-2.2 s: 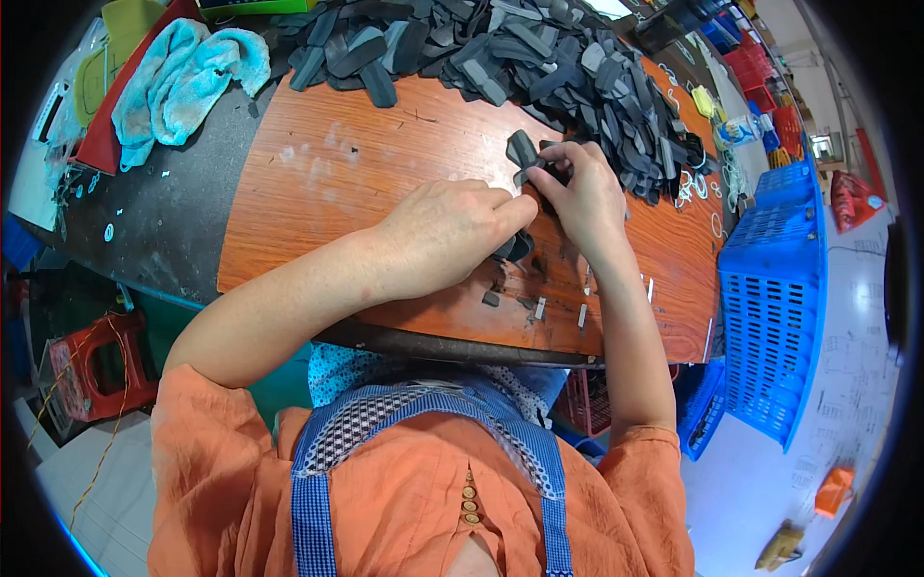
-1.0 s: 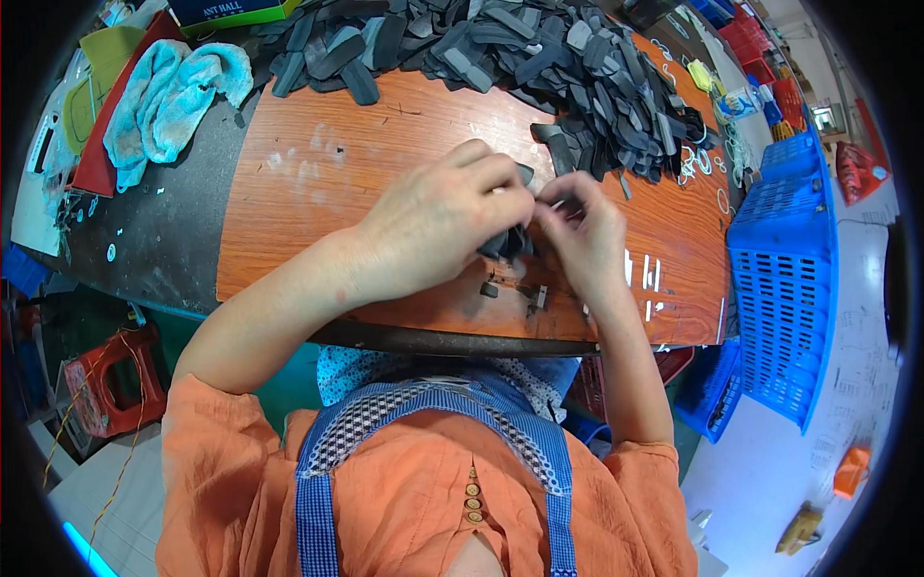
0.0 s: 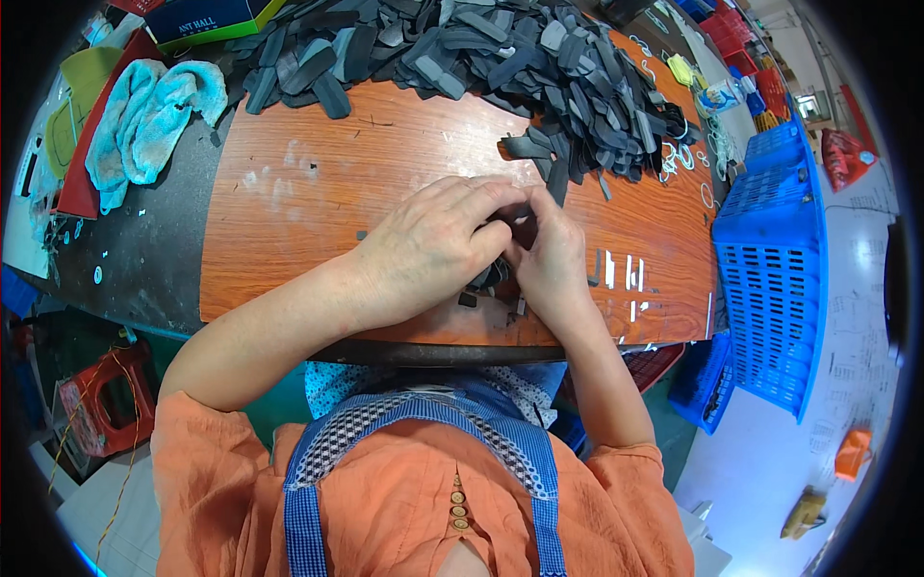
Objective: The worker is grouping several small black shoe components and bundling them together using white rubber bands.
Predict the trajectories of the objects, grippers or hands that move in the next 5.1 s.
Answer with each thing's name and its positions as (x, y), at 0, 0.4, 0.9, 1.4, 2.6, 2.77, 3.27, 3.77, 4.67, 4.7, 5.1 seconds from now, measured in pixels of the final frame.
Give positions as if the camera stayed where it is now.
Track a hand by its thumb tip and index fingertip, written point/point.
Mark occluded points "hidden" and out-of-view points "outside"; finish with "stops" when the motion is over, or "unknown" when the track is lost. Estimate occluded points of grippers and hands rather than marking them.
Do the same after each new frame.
bunch of black shoe components: (491, 270) (482, 235) (481, 214) (462, 206) (462, 168) (454, 163) (431, 152) (473, 223) (435, 178) (442, 180) (450, 212)
black curved shoe piece: (557, 180) (520, 186) hidden hidden hidden hidden hidden hidden hidden hidden hidden
dark gray curved shoe piece: (525, 147) (525, 147) (525, 147) (525, 147) (525, 147) (501, 188) hidden hidden hidden hidden hidden
dark gray oblong shoe piece: hidden hidden hidden hidden hidden hidden (537, 152) (537, 152) (501, 149) (505, 143) (479, 169)
left hand: (493, 244)/(495, 233) (448, 232)/(473, 208) (452, 218)/(480, 191) (428, 218)/(453, 189) (452, 185)/(466, 145) (446, 184)/(457, 145) (473, 173)/(464, 136) (440, 228)/(472, 202) (414, 188)/(409, 159) (415, 196)/(410, 167) (414, 230)/(427, 198)
right hand: (496, 230)/(506, 209) (532, 201)/(536, 187) (554, 190)/(567, 175) (561, 184)/(568, 165) (545, 179)/(555, 164) (523, 200)/(528, 179) (508, 188)/(519, 166) (591, 139)/(591, 130) (513, 166)/(533, 150) (513, 166)/(533, 151) (496, 182)/(508, 175)

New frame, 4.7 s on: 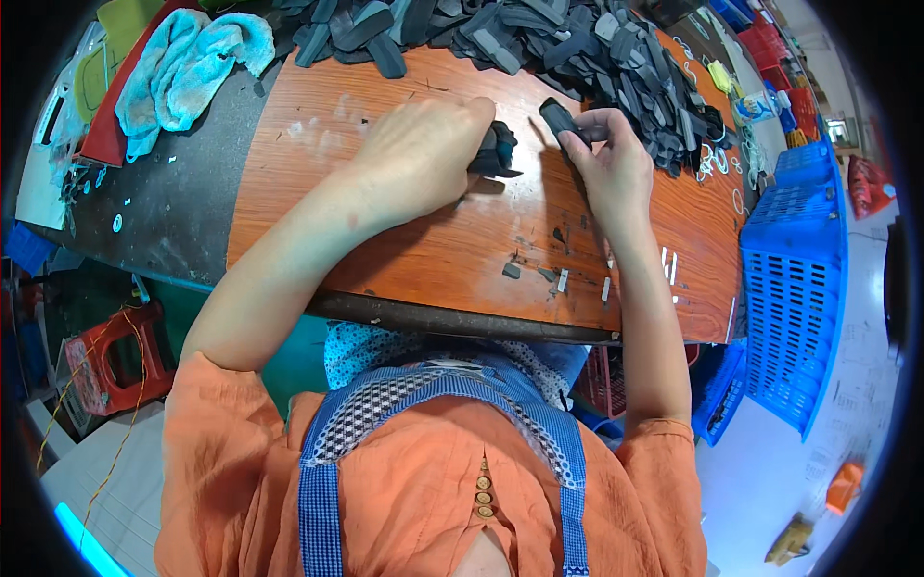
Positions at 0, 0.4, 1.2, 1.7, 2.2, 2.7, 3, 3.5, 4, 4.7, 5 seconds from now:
bunch of black shoe components: (494, 150) (500, 182) (525, 199) (521, 194) (516, 167) (489, 84) (469, 92) (471, 100) (479, 109) (477, 100) (478, 101)
dark gray oblong shoe piece: (559, 121) (534, 142) hidden hidden hidden hidden hidden hidden hidden hidden hidden
dark gray curved shoe piece: hidden (570, 129) (570, 129) (553, 91) hidden hidden hidden hidden hidden hidden hidden
dark gray oblong shoe piece: hidden hidden hidden hidden hidden (547, 116) (551, 107) (568, 79) (520, 100) hidden hidden
left hand: (465, 163)/(463, 134) (462, 196)/(478, 166) (488, 194)/(512, 166) (492, 214)/(507, 172) (482, 159)/(501, 129) (489, 124)/(482, 78) (504, 112)/(495, 91) (502, 101)/(501, 79) (510, 126)/(509, 103) (510, 119)/(508, 95) (516, 119)/(508, 98)
right hand: (561, 146)/(581, 134) (544, 159)/(557, 154) (524, 194)/(521, 179) (565, 109)/(576, 90) (519, 135)/(516, 122) (561, 93)/(570, 89) (543, 124)/(558, 110) (554, 97)/(553, 93) (550, 95)/(546, 83) (568, 96)/(564, 79) (573, 92)/(572, 89)

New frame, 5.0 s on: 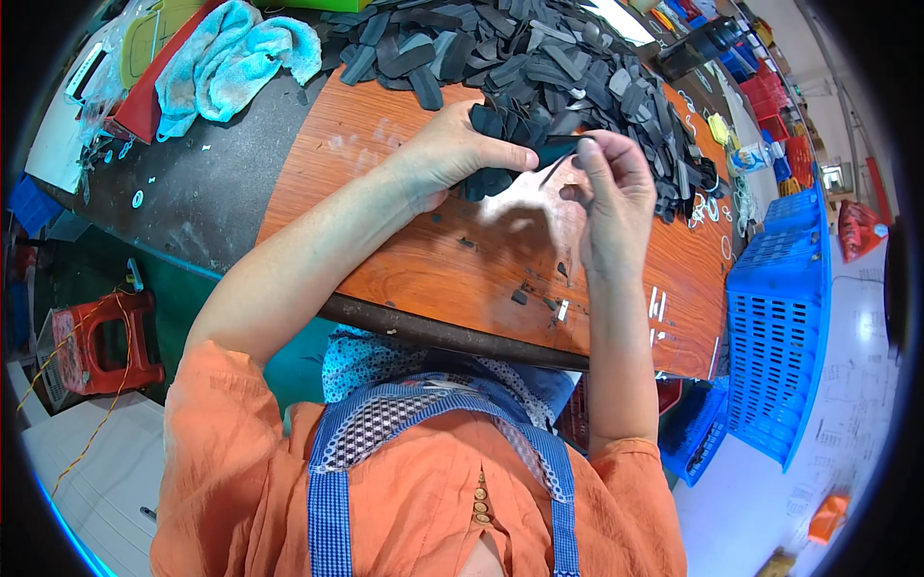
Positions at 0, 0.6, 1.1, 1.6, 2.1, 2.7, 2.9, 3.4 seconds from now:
bunch of black shoe components: (502, 141) (503, 131) (520, 153) (501, 148) (501, 386) (537, 266) (541, 226) (576, 279)
gray narrow shoe piece: hidden (595, 162) (595, 158) (528, 203) hidden hidden hidden hidden
left hand: (535, 161)/(528, 141) (532, 153)/(519, 128) (551, 172)/(542, 141) (539, 156)/(542, 140) (516, 439)/(527, 394) (572, 285)/(567, 269) (581, 234)/(571, 217) (560, 324)/(584, 291)
right hand: (585, 142)/(584, 138) (647, 183)/(647, 184) (606, 170)/(617, 164) (534, 172)/(526, 162) (555, 380)/(475, 297) (539, 321)/(546, 318) (558, 310)/(563, 313) (591, 295)/(586, 292)

